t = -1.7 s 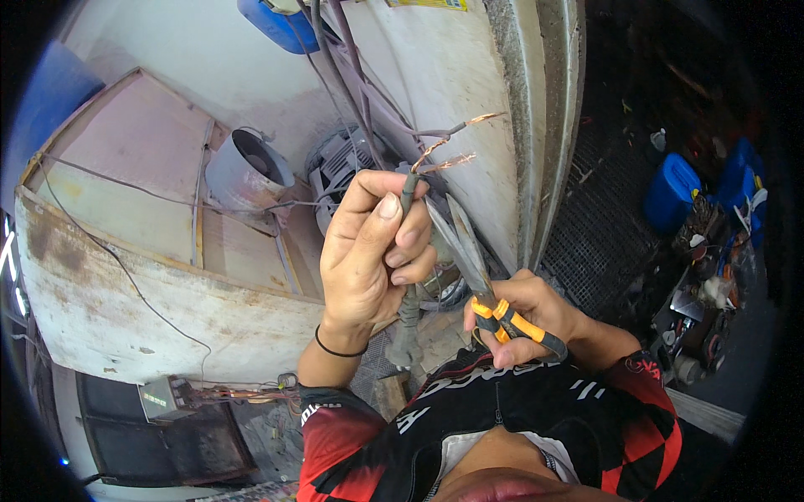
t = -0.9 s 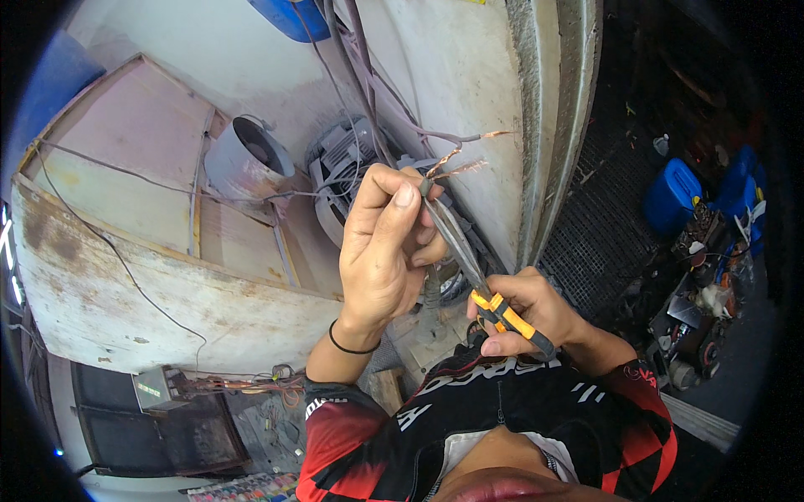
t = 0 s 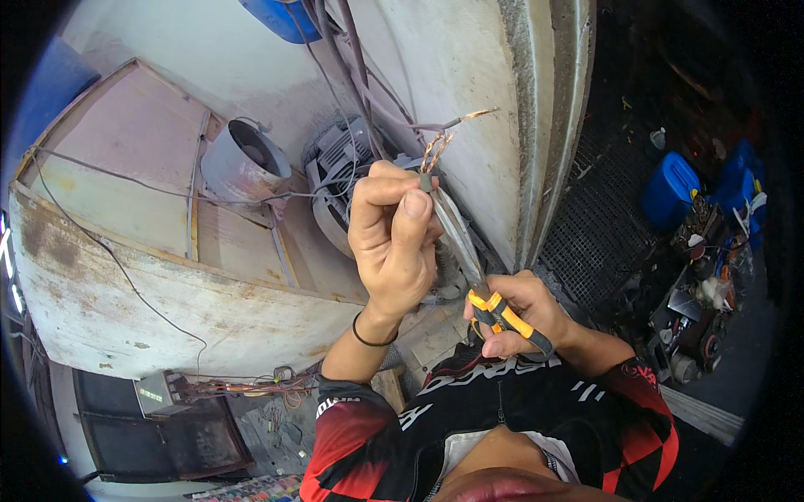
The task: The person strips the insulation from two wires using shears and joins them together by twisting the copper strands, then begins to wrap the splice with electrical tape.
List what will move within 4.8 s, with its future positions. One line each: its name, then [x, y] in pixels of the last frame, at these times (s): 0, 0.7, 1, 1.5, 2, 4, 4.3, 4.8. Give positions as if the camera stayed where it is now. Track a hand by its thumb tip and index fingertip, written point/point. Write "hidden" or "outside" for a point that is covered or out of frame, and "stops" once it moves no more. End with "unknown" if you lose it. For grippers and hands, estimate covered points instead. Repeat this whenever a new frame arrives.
shears with yellow and black handles: [482, 291] [502, 288] [503, 288] [511, 284] [571, 201] [554, 191] [556, 200] [551, 314]
short dark cord with plug and bare copper ends: [425, 195] [431, 199] [434, 200] [399, 192] [478, 234] [491, 298] [486, 294] [461, 241]
dusty purple two-strand wire: [412, 127] [412, 127] [412, 127] [412, 127] [412, 127] [456, 176] [450, 170] [430, 162]
left hand: [413, 199]/[415, 195] [427, 208]/[419, 206] [436, 212]/[429, 207] [384, 183]/[390, 190] [460, 218]/[458, 209] [464, 265]/[466, 245] [460, 264]/[461, 242] [455, 238]/[445, 221]
right hand: [476, 356]/[472, 315] [512, 349]/[498, 315] [514, 343]/[501, 314] [512, 353]/[498, 313] [504, 238]/[522, 192] [491, 260]/[498, 207] [498, 260]/[499, 213] [528, 363]/[526, 332]

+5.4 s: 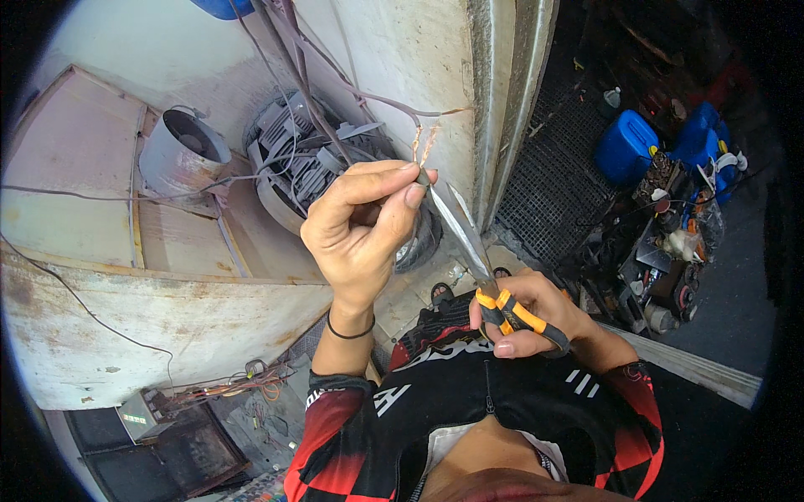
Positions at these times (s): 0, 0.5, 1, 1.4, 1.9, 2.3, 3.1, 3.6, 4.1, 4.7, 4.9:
shears with yellow and black handles: [491, 290] [494, 285] [481, 275] [481, 273] [485, 266] [482, 264] [493, 268] [555, 202] [535, 166] [487, 163] [482, 166]
short dark cord with plug and bare copper ends: [422, 186] [428, 190] [428, 184] [431, 176] [433, 179] [434, 174] [437, 183] [407, 170] [449, 191] [429, 210] [442, 244]
dusty purple two-strand wire: [389, 103] [399, 103] [393, 105] [387, 104] [393, 109] [394, 108] [400, 114] [386, 100] [421, 119] [392, 130] [393, 126]
left hand: [413, 189]/[407, 173] [414, 196]/[411, 175] [407, 180]/[411, 178] [413, 174]/[419, 175] [421, 178]/[426, 180] [425, 176]/[432, 178] [428, 182]/[428, 177] [405, 172]/[411, 165] [445, 199]/[443, 180] [423, 216]/[418, 203] [417, 224]/[412, 210]
right hand: [490, 356]/[481, 326] [494, 348]/[485, 316] [474, 335]/[472, 299] [478, 331]/[468, 299] [477, 324]/[476, 290] [472, 320]/[473, 290] [490, 316]/[490, 292] [526, 238]/[530, 220] [472, 213]/[489, 167] [441, 225]/[447, 178] [442, 230]/[445, 179]

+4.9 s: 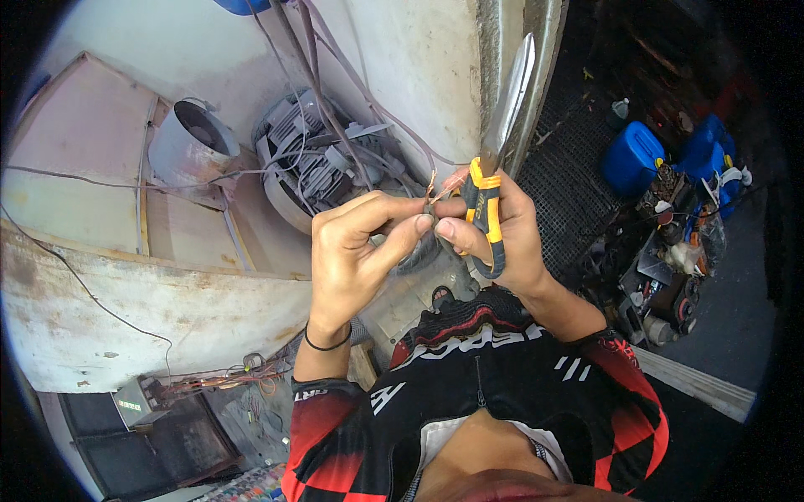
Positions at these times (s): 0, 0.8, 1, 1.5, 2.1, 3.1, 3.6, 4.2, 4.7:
shears with yellow and black handles: [486, 169] [518, 162] [528, 169] [527, 180] [533, 171] [526, 160] [542, 164] [549, 168] [548, 172]
short dark cord with plug and bare copper ends: [445, 243] [449, 219] [449, 215] [443, 211] [452, 210] [450, 208] [443, 200] [438, 206] [431, 219]
left hand: [421, 223]/[417, 209] [436, 215]/[437, 207] [438, 213]/[439, 210] [433, 203]/[433, 208] [396, 195]/[389, 181] [451, 222]/[440, 210] [437, 204]/[431, 194] [428, 196]/[423, 195] [421, 196]/[423, 195]
right hand: [445, 229]/[450, 181] [456, 207]/[466, 166] [465, 202]/[476, 168] [460, 206]/[475, 172] [464, 203]/[480, 171] [454, 190]/[473, 159] [450, 197]/[481, 158] [450, 194]/[486, 159] [454, 195]/[491, 159]

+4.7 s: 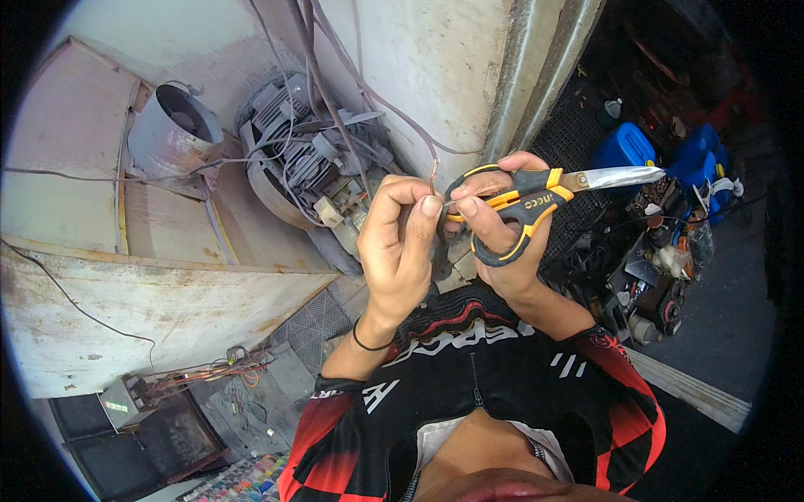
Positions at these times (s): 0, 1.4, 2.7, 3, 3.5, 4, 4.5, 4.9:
shears with yellow and black handles: [567, 183] [574, 187] [616, 205] [628, 283] [613, 291] [620, 287] [620, 287] hidden
short dark cord with plug and bare copper ends: [441, 226] [437, 212] [398, 185] [401, 200] [376, 205] [375, 203] [442, 160] [443, 180]
dusty purple two-strand wire: [408, 122] [420, 121] hidden hidden hidden hidden hidden [382, 100]
left hand: [431, 200]/[433, 198] [429, 215]/[427, 201] [388, 185]/[392, 172] [371, 160]/[375, 155] [346, 155]/[348, 149] [344, 159]/[330, 145] [410, 166]/[390, 156] [416, 178]/[383, 172]
right hand: [467, 201]/[506, 163] [452, 215]/[503, 170] [565, 202]/[591, 183] [602, 288]/[615, 290] [601, 307]/[610, 304] [605, 301]/[613, 298] [620, 318]/[622, 320] [626, 256]/[626, 252]

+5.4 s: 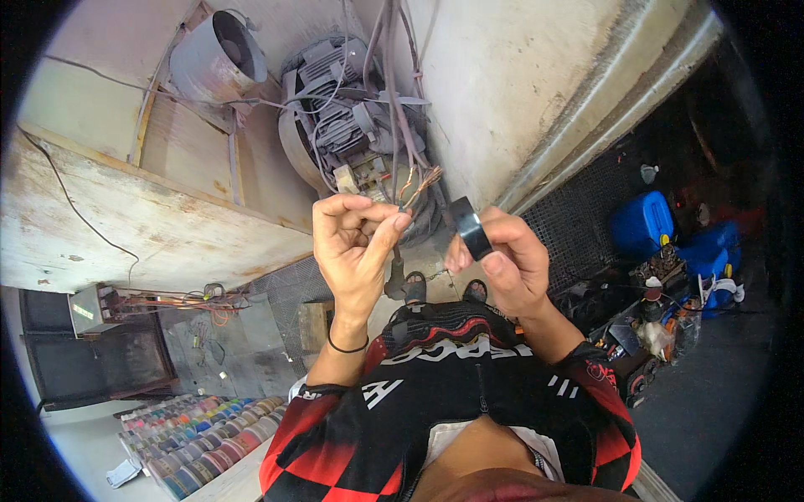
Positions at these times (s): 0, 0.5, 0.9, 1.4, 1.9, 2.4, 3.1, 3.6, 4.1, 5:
short dark cord with plug and bare copper ends: [397, 245] [410, 148] [420, 72] stops
dusty purple two-strand wire: [404, 132] [407, 30] stops
roll of black electrical tape: [470, 228] [468, 225] [477, 241] [471, 240] [475, 238] [473, 247] [477, 253] [478, 255] [476, 247] [476, 245]
left hand: [396, 216]/[362, 199] [405, 190]/[377, 169] [448, 263]/[444, 224] [444, 244]/[435, 219] [438, 242]/[435, 229] [435, 241]/[432, 230] [438, 256]/[443, 247] [438, 252]/[441, 243] [431, 245]/[442, 236] [419, 272]/[448, 252]
right hand: [488, 260]/[470, 244] [510, 237]/[487, 245] [535, 240]/[495, 248] [484, 271]/[479, 263] [484, 270]/[478, 259] [484, 281]/[478, 269] [466, 295]/[478, 273] [471, 302]/[479, 280] [462, 290]/[475, 268] [489, 216]/[466, 243]

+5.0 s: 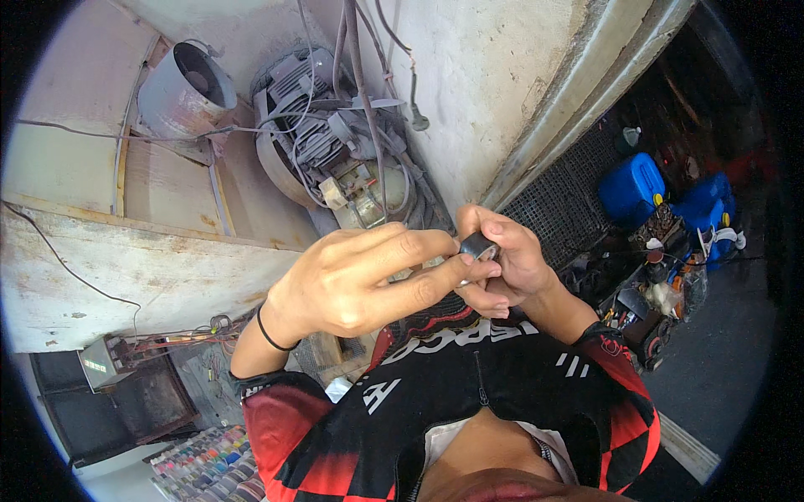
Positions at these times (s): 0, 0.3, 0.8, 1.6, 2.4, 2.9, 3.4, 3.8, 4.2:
short dark cord with plug and bare copper ends: [413, 95] [413, 95] [413, 95] [391, 70] [439, 163] [410, 201] [410, 195] [427, 206] [431, 201]
dusty purple two-strand wire: [391, 30] [391, 30] [391, 30] [369, 23] [405, 84] [387, 118] [387, 130] [397, 124] [401, 129]
roll of black electrical tape: [479, 248] [452, 243] [440, 176] [435, 77] [470, 166] [440, 207] [420, 215] [435, 252] [438, 235]
left hand: [425, 285]/[453, 262] [421, 242]/[425, 224] [412, 173]/[405, 167] [409, 72]/[398, 72] [430, 139]/[421, 138] [408, 169]/[399, 164] [402, 203]/[397, 194] [417, 214]/[407, 204] [414, 213]/[406, 203]
right hand: [487, 216]/[468, 247] [466, 193]/[434, 207] [438, 206]/[451, 179] [423, 86]/[438, 82] [445, 190]/[461, 163] [436, 162]/[428, 152] [432, 182]/[425, 166] [428, 161]/[424, 146] [425, 168]/[417, 156]

